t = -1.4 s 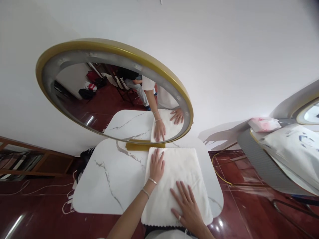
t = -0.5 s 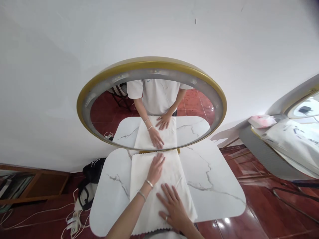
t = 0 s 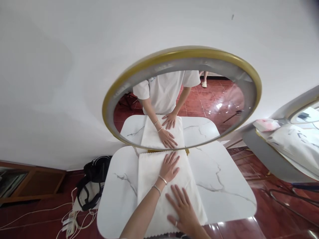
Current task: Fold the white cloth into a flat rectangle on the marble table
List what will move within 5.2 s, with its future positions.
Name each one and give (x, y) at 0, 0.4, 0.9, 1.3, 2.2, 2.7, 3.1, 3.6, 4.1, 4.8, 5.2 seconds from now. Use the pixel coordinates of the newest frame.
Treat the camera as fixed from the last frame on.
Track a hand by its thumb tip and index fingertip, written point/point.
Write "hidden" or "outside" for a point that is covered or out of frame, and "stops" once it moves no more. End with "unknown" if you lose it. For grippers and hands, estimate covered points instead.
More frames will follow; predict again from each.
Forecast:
white cloth with zigzag edge: (167, 189) (137, 190) (134, 176) (137, 169) (135, 166) (139, 196) (174, 186) (130, 191) (163, 180) (167, 180) (172, 191)
left hand: (179, 169)/(180, 157) (149, 170)/(150, 158) (138, 160)/(137, 150) (130, 161)/(128, 153) (118, 168)/(117, 159) (129, 221)/(126, 207) (164, 200)/(164, 184) (118, 208)/(115, 197) (154, 192)/(154, 182) (158, 190)/(160, 179) (153, 180)/(150, 171)
right hand: (169, 217)/(166, 196) (144, 199)/(143, 184) (142, 163)/(142, 153) (145, 154)/(141, 149) (135, 169)/(133, 165) (142, 236)/(136, 221) (176, 214)/(170, 204) (133, 220)/(124, 209) (163, 189)/(160, 189) (168, 185)/(170, 190) (178, 193)/(178, 199)

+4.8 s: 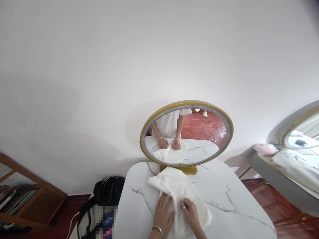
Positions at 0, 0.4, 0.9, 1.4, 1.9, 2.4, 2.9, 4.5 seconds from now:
white cloth with zigzag edge: (179, 198) (185, 211) (188, 202) (175, 179) (176, 124) (179, 128) (166, 136) (199, 112)
left hand: (170, 212)/(172, 197) (166, 197)/(162, 187) (175, 177)/(175, 178) (189, 163)/(191, 164) (167, 95)/(168, 92) (162, 114)/(164, 106) (153, 125)/(152, 117) (166, 112)/(162, 102)
right hand: (181, 200)/(183, 208) (191, 215)/(192, 223) (191, 217)/(193, 223) unknown

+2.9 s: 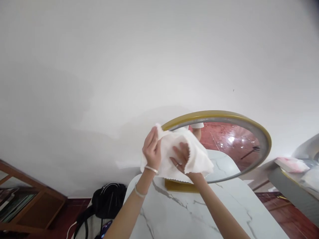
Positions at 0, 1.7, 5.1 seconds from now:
white cloth with zigzag edge: (177, 153) (229, 129) (208, 176)
left hand: (161, 139)/(160, 129) (179, 124)/(174, 110) (190, 167)/(193, 163)

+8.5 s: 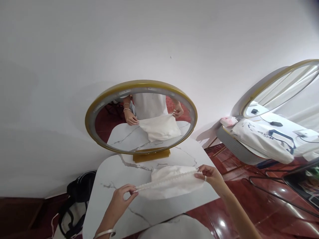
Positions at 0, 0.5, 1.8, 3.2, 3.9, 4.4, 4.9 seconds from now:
white cloth with zigzag edge: (170, 182) (177, 178) (218, 181) (187, 162) (189, 155) (194, 177) (190, 154)
left hand: (139, 191)/(137, 195) (143, 185)/(140, 187) (174, 158)/(172, 161) unknown
right hand: (196, 176)/(199, 174) (210, 173)/(210, 172) (221, 148)/(222, 149) (186, 145)/(185, 139) (191, 145)/(188, 140) (203, 183)/(201, 169) (195, 156)/(194, 146)

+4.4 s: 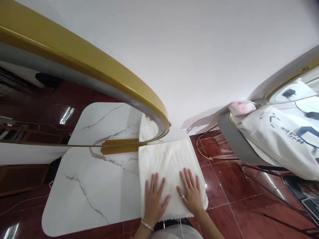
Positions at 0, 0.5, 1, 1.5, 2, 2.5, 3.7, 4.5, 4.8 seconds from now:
white cloth with zigzag edge: (171, 177) (173, 149) (169, 177) (160, 176) (128, 183) (133, 179) (120, 186) (86, 191) (90, 183)
left hand: (167, 192)/(165, 177) (170, 158)/(167, 146) (164, 189)/(163, 176) (147, 157)/(142, 147) (122, 163)/(120, 152) (148, 161)/(149, 149) (141, 167)/(141, 154) (98, 168)/(97, 156) (100, 160)/(101, 150)
right hand: (179, 184)/(181, 170) (178, 151)/(180, 140) (174, 186)/(178, 171) (166, 187)/(165, 174) (134, 194)/(133, 179) (139, 192)/(140, 177) (126, 197)/(127, 183) (99, 179)/(99, 167) (98, 161)/(101, 151)

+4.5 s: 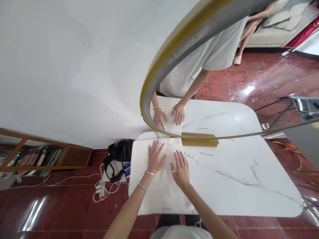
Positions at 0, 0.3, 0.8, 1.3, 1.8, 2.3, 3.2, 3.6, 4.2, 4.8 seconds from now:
white cloth with zigzag edge: (162, 174) (160, 167) (161, 157) (161, 157) (157, 156) (161, 155) (169, 179) (161, 162) (187, 178) (214, 188)
left hand: (166, 154)/(165, 144) (165, 148)/(166, 138) (161, 143)/(157, 135) (158, 143)/(154, 134) (145, 150)/(142, 141) (152, 151)/(148, 141) (159, 189)/(155, 175) (153, 170)/(149, 159) (176, 187)/(171, 173) (186, 160)/(181, 152)
right hand: (172, 165)/(174, 153) (166, 149)/(166, 139) (166, 141)/(168, 135) (164, 141)/(167, 133) (150, 146)/(149, 137) (159, 143)/(156, 134) (170, 196)/(166, 181) (160, 179)/(159, 163) (186, 198)/(183, 179) (212, 206)/(210, 186)

